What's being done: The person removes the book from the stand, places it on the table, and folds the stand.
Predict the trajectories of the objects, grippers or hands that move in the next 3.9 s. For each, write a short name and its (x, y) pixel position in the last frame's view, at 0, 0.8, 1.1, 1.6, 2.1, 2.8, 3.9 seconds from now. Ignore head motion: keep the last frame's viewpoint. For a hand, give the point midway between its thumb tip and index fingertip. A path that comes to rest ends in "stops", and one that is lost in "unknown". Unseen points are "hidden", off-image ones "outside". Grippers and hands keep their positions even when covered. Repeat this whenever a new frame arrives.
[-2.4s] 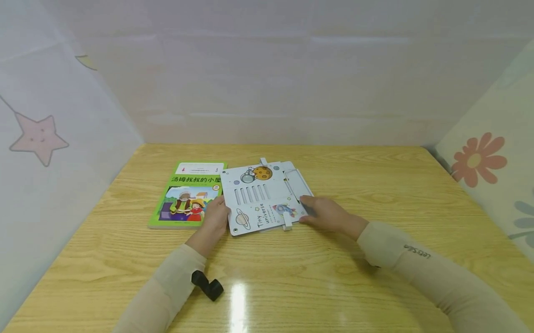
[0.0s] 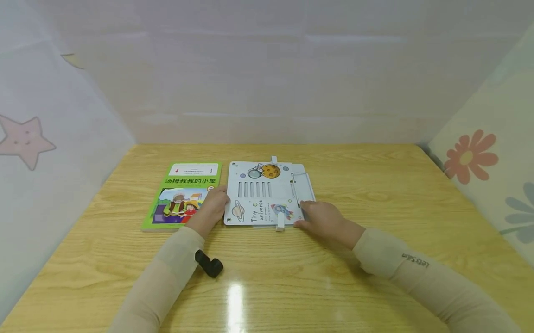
right hand: (304, 217) (282, 221) (281, 221) (282, 220) (281, 219) (281, 218) (285, 165)

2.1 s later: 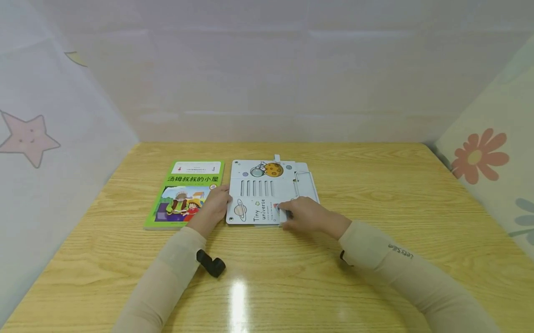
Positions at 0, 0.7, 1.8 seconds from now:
right hand: (284, 218) (284, 217) (288, 163)

